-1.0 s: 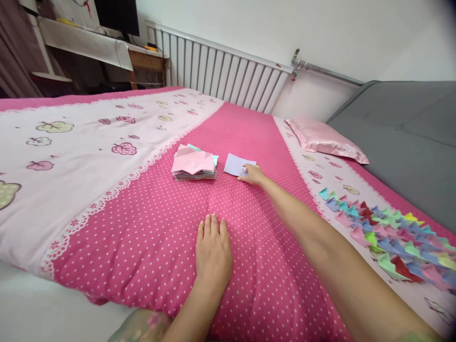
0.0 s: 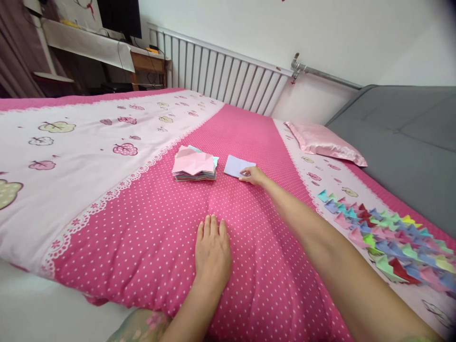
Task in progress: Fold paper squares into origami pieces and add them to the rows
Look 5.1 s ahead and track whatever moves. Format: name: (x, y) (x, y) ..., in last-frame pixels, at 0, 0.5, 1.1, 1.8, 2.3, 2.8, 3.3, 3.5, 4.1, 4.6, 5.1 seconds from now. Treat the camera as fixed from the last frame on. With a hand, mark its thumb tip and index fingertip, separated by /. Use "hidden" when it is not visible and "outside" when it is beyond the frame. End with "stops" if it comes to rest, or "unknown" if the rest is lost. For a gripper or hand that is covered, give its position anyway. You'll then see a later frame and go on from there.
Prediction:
lavender paper square: (238, 166) (241, 164) (247, 235) (253, 223) (246, 238) (247, 237) (250, 239) (252, 238) (258, 239) (256, 228) (256, 227)
left hand: (223, 236)/(222, 221) (223, 236)/(222, 221) (204, 215)/(205, 203) (249, 245)/(250, 224) (238, 230)/(236, 212) (210, 226)/(218, 214) (217, 240)/(230, 218) (225, 245)/(234, 222) (234, 248)/(231, 228) (236, 249)/(236, 236) (237, 240)/(225, 217)
right hand: (239, 179)/(241, 173) (251, 166)/(248, 167) (258, 264)/(249, 262) (242, 235)/(242, 215) (252, 236)/(257, 218) (286, 239)/(278, 214) (285, 255)/(264, 231) (277, 247)/(266, 231) (287, 244)/(283, 233) (287, 253)/(283, 242) (284, 247)/(288, 240)

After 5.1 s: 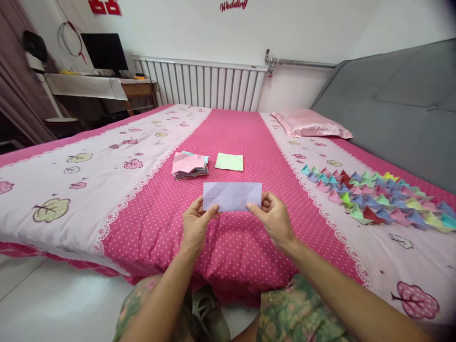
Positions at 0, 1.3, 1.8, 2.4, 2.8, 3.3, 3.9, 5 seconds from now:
lavender paper square: (232, 197) (233, 226) (234, 208) (236, 210) (247, 225) (243, 216) (251, 222) (243, 210)
left hand: (218, 205)/(211, 194) (233, 217)/(236, 213) (228, 212)/(239, 210) (241, 222)/(249, 218) (250, 238)/(256, 242) (237, 215)/(242, 224) (241, 219)/(248, 229) (231, 210)/(234, 214)
right hand: (249, 203)/(255, 200) (250, 223)/(239, 218) (243, 221)/(237, 217) (243, 216)/(245, 213) (242, 219)/(243, 216) (248, 209)/(248, 210) (250, 203)/(247, 211) (253, 204)/(250, 205)

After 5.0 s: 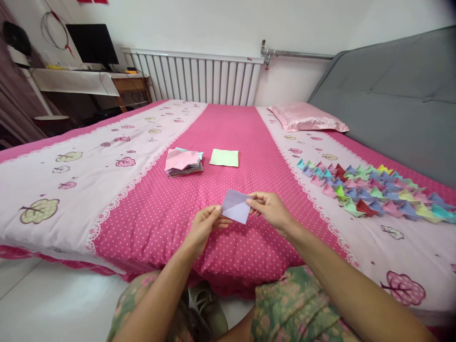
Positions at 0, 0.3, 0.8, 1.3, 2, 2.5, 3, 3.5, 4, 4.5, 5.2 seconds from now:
lavender paper square: (236, 206) (234, 207) (233, 209) (231, 211) (222, 208) (219, 205) (220, 202) (220, 200) (218, 198) (219, 195) (232, 207)
left hand: (223, 207)/(226, 211) (220, 209)/(228, 214) (221, 214)/(231, 213) (220, 216)/(230, 215) (221, 206)/(225, 206) (222, 209)/(223, 200) (222, 208)/(228, 202) (229, 214)/(235, 210) (225, 209)/(228, 207) (220, 206)/(219, 217) (210, 203)/(222, 197)
right hand: (246, 201)/(243, 201) (246, 205)/(239, 194) (243, 211)/(233, 192) (242, 213)/(230, 196) (243, 217)/(229, 213) (246, 212)/(233, 211) (238, 216)/(231, 212) (235, 209)/(233, 213) (236, 210)/(238, 207) (241, 208)/(238, 200) (242, 209)/(244, 184)

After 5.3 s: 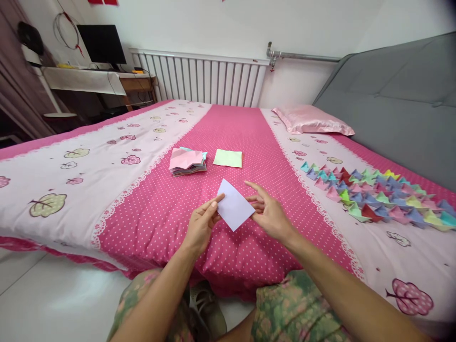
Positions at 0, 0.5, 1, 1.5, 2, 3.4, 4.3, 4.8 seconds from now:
lavender paper square: (234, 205) (234, 204) (231, 197) (232, 199) (230, 198) (237, 215) (245, 217) (245, 220)
left hand: (217, 203)/(223, 195) (225, 210)/(225, 195) (225, 210)/(225, 201) (229, 212)/(225, 204) (227, 210)/(215, 192) (231, 210)/(233, 212) (237, 213)/(243, 213) (247, 225)/(244, 204)
right hand: (244, 211)/(245, 182) (249, 214)/(236, 210) (243, 206)/(244, 210) (241, 208)/(248, 212) (241, 208)/(252, 204) (243, 204)/(241, 200) (239, 217)/(237, 208) (248, 209)/(243, 207)

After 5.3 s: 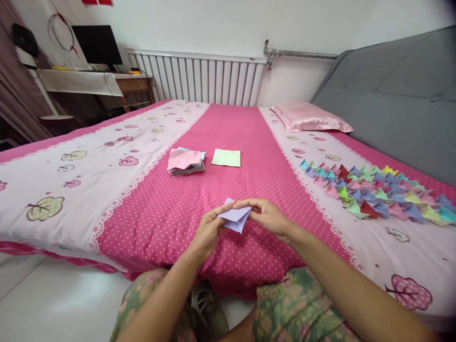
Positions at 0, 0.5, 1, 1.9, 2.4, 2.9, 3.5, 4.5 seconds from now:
left hand: (232, 218)/(236, 204) (231, 214)/(235, 205) (235, 217)/(238, 205) (233, 233)/(230, 217) (224, 227)/(227, 219) (224, 222)/(228, 218) (224, 219)/(228, 220) (226, 216)/(227, 216)
right hand: (244, 215)/(234, 207) (241, 220)/(239, 216) (241, 221)/(240, 219) (242, 231)/(232, 214) (249, 222)/(239, 214) (247, 220)/(239, 215) (247, 218)/(241, 215) (241, 215)/(244, 214)

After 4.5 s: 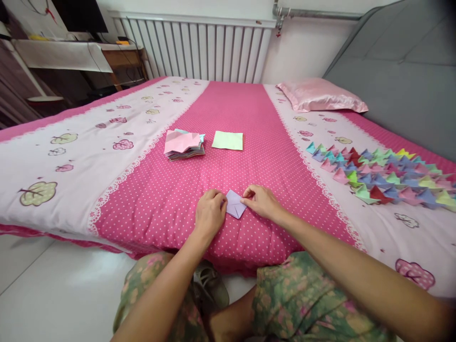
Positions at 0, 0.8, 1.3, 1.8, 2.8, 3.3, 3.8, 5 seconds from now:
lavender paper square: (235, 204) (235, 204) (234, 203) (229, 196) (238, 204) (234, 206) stops
left hand: (226, 202)/(227, 201) (221, 204)/(226, 203) (215, 209)/(225, 201) (222, 210)/(232, 194) (227, 195)/(225, 186) (219, 211)/(232, 206) (222, 212)/(231, 205) (223, 201)/(219, 206)
right hand: (242, 200)/(245, 199) (248, 200)/(244, 198) (255, 203)/(239, 197) (243, 193)/(237, 193) (240, 195)/(239, 194) (245, 202)/(235, 201) (247, 209)/(237, 201) (242, 202)/(244, 203)

